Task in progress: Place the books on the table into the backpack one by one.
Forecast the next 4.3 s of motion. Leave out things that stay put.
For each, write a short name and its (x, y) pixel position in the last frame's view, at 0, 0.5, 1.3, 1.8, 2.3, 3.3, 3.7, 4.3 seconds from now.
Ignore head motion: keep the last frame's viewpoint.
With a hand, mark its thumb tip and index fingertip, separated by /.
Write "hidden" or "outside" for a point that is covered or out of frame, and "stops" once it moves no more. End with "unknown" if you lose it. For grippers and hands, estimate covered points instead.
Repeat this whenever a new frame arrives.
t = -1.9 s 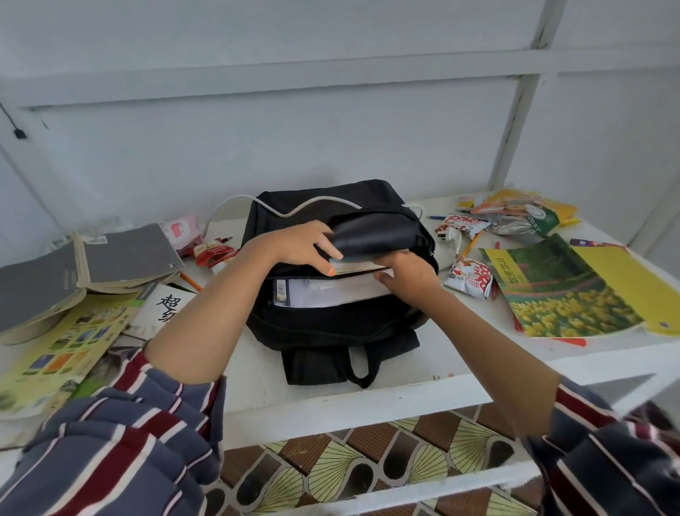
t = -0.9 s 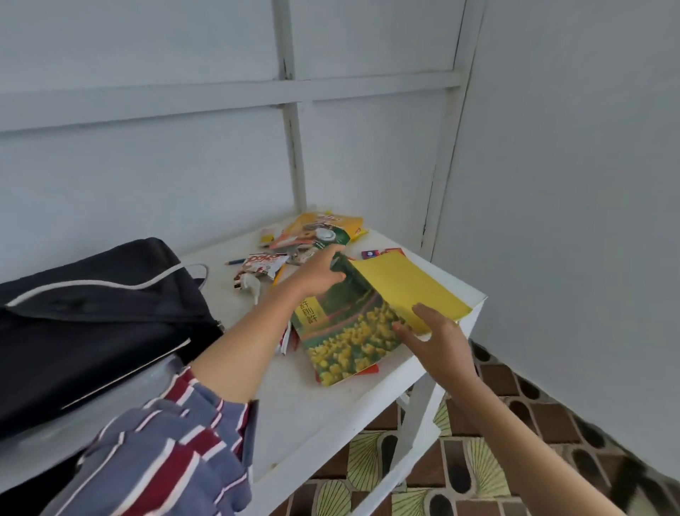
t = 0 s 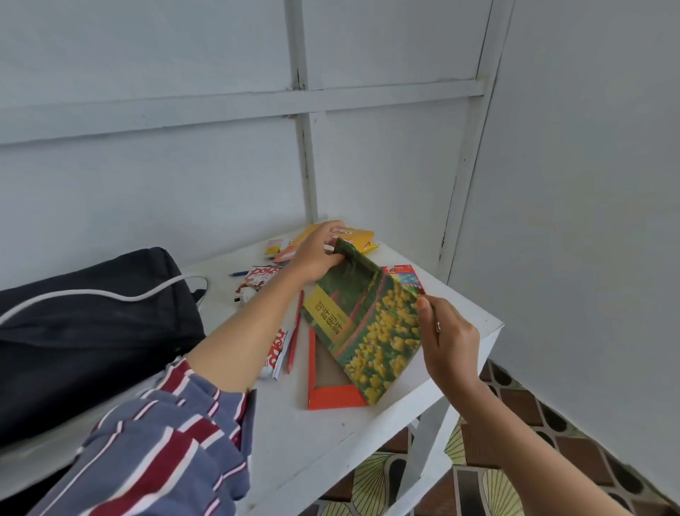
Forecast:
green book with yellow tulips: (367, 319) (361, 268) (180, 433) (158, 447) (107, 398) (81, 368) (74, 390) outside
black backpack: (90, 346) (90, 346) (74, 397) (116, 376) (116, 387) (124, 393) (131, 393) (148, 361)
left hand: (341, 257)/(344, 224) (293, 213)/(275, 172) outside (18, 438)/(58, 407) (20, 381)/(36, 332) (8, 384)/(30, 332) (6, 414)/(33, 385) outside
right hand: (428, 297)/(417, 303) (448, 203)/(431, 208) (216, 402)/(220, 358) (208, 412)/(190, 379) (109, 431)/(170, 365) (98, 397)/(94, 376) (75, 421)/(63, 404) outside

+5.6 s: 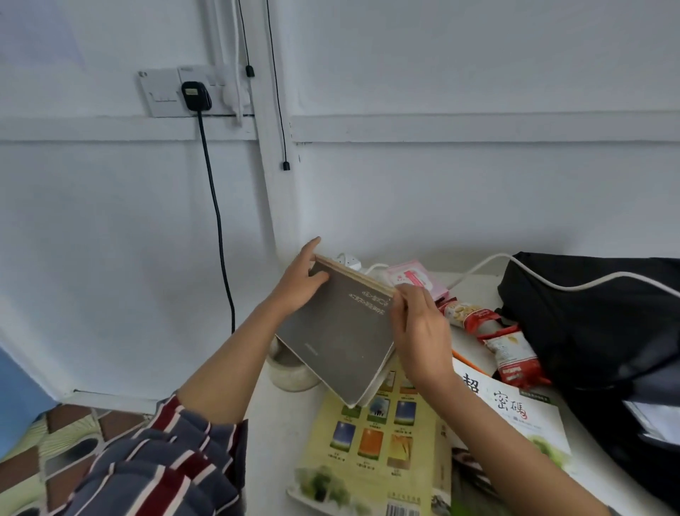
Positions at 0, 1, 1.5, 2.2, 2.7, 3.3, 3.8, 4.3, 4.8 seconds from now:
gray book: (342, 325) (497, 293) outside outside outside outside outside outside outside
black backpack: (606, 346) (606, 346) (606, 346) (598, 372) (610, 353) (655, 388) (677, 390) outside outside
left hand: (326, 271)/(321, 236) (433, 232)/(448, 213) outside outside outside outside outside outside outside
right hand: (397, 292)/(394, 296) (656, 277)/(625, 248) outside outside outside outside outside outside outside

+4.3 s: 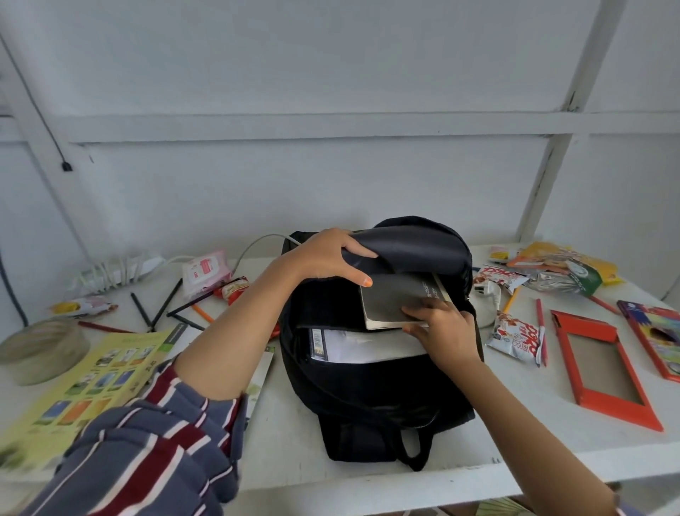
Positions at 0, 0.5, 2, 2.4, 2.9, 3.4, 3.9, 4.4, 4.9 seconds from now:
green and white book with Chinese title: (122, 383) (122, 383) (160, 410) (168, 405) (176, 398) (140, 368) (124, 327) (152, 312) (281, 317)
black backpack: (377, 330) (378, 332) (315, 318) stops
left hand: (372, 281)/(378, 254) (369, 281)/(376, 254) (99, 438)/(80, 403) (108, 456)/(96, 414) (87, 431)/(82, 389) (65, 381)/(62, 350) (17, 328)/(19, 322) outside (209, 322)/(208, 278)
right hand: (404, 322)/(402, 301) (414, 315)/(404, 298) (181, 355)/(157, 341) (188, 348)/(156, 332) (182, 319)/(166, 307) (182, 278)/(178, 271) (178, 240)/(177, 225) (204, 252)/(197, 201) (343, 295)/(342, 266)

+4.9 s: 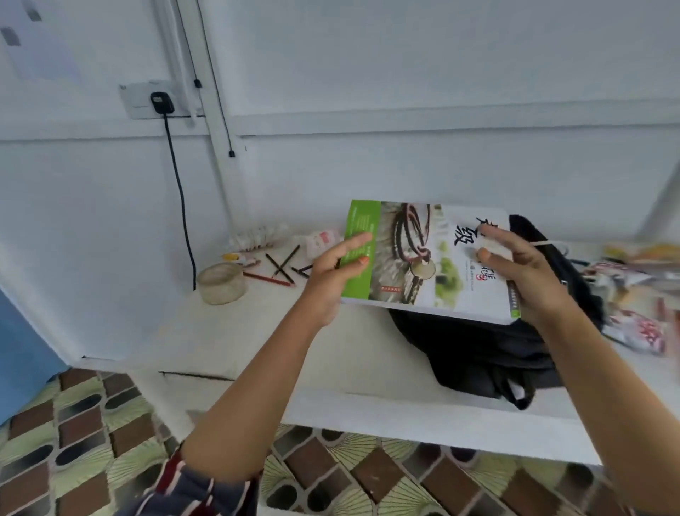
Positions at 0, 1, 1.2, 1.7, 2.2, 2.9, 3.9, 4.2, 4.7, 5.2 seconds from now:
green and white book with Chinese title: (428, 261) (640, 376) (607, 371) (580, 367) (565, 305) (508, 277) (510, 277) (512, 277) stops
black backpack: (489, 340) (484, 294) (483, 295) (476, 288) (479, 299) (482, 300) (471, 311) (461, 309) (455, 313) (449, 314)
left hand: (367, 262)/(370, 230) (464, 286)/(477, 275) (471, 300)/(493, 276) (461, 309)/(481, 293) (485, 243)/(493, 229) (489, 233)/(499, 223) (487, 256)/(485, 261) (521, 241)/(494, 258) (512, 296)/(518, 254) (501, 255)/(525, 245)
right hand: (478, 250)/(479, 227) outside (672, 381)/(664, 336) (630, 373)/(620, 331) (625, 321)/(642, 300) (524, 317)/(512, 276) (509, 293)/(503, 265) (570, 323)/(554, 300) (551, 322)/(531, 307) (525, 338)/(517, 306)

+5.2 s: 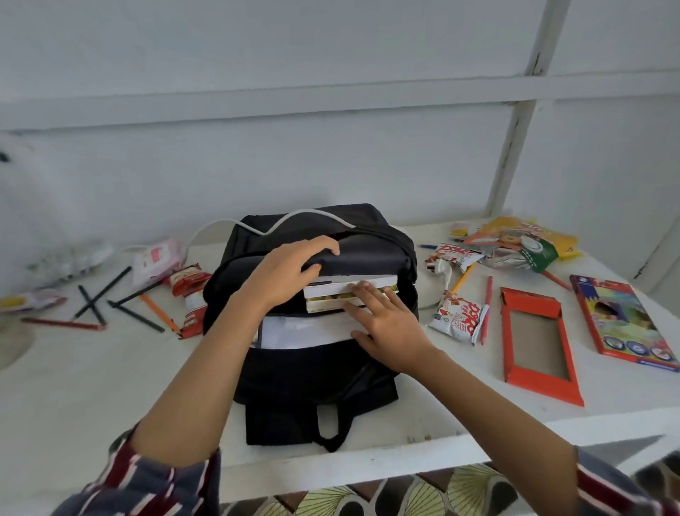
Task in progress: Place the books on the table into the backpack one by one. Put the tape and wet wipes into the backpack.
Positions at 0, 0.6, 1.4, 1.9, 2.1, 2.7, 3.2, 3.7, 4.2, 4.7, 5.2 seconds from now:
green and white book with Chinese title: (348, 285) (330, 282) hidden hidden hidden hidden hidden hidden hidden hidden (203, 287)
roll of clear tape: (13, 343) (13, 343) (13, 343) outside (6, 345) (44, 286) (225, 276) (320, 289) (309, 321) (299, 331) (266, 314)
black backpack: (313, 319) (317, 313) (331, 287) (331, 287) (331, 287) (331, 287) (331, 287) (340, 307) (348, 307) (348, 311) (353, 315)
left hand: (317, 265)/(338, 251) (316, 268)/(337, 258) (135, 274)/(140, 261) outside outside (4, 324)/outside (195, 321)/(170, 248) (262, 329)/(267, 312) (250, 276)/(259, 276) (248, 330)/(264, 319) (253, 259)/(265, 243)
right hand: (360, 348)/(351, 314) (354, 310)/(346, 279) (124, 364)/(100, 345) outside outside (8, 321)/(12, 286) (214, 311)/(209, 274) (328, 324)/(321, 282) (330, 350)/(308, 309) (313, 357)/(302, 318) (264, 329)/(273, 308)

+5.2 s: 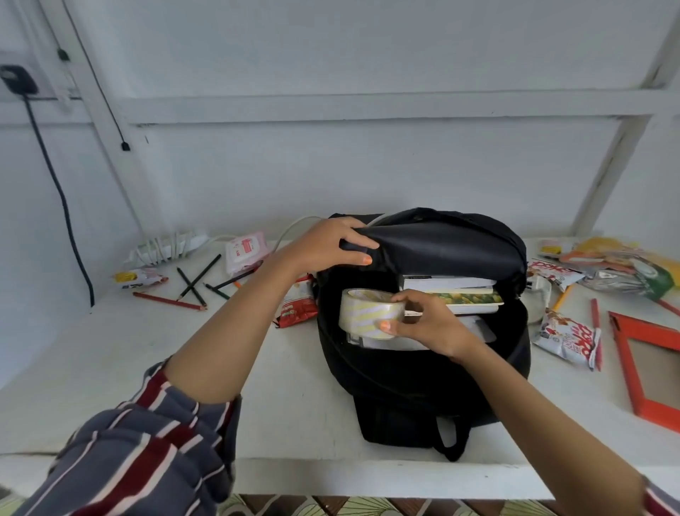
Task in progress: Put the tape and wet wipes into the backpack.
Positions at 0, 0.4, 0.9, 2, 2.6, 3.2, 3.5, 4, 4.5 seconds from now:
roll of clear tape: (371, 313) (359, 290) (355, 290) (358, 281) hidden hidden hidden hidden hidden
pink wet wipes pack: (246, 252) (246, 252) (246, 252) (246, 252) (246, 252) (248, 248) (248, 248) (246, 244) (294, 221)
black backpack: (423, 325) (426, 326) (430, 329) (425, 330) (427, 323) (440, 341) (440, 343) (435, 340) (418, 319)
left hand: (369, 257)/(378, 242) (370, 259)/(378, 240) (368, 256)/(379, 237) (365, 271)/(376, 254) (283, 252)/(278, 246) (246, 252)/(229, 257) (243, 261)/(229, 259) (239, 252)/(238, 249) (280, 245)/(274, 210)
right hand: (378, 327)/(385, 307) (357, 305)/(372, 275) (377, 301)/(377, 271) (391, 281)/(379, 259) (385, 281)/(365, 249) (386, 279)/(361, 249) (386, 279)/(361, 250) (386, 282)/(360, 251) (389, 269)/(384, 239)

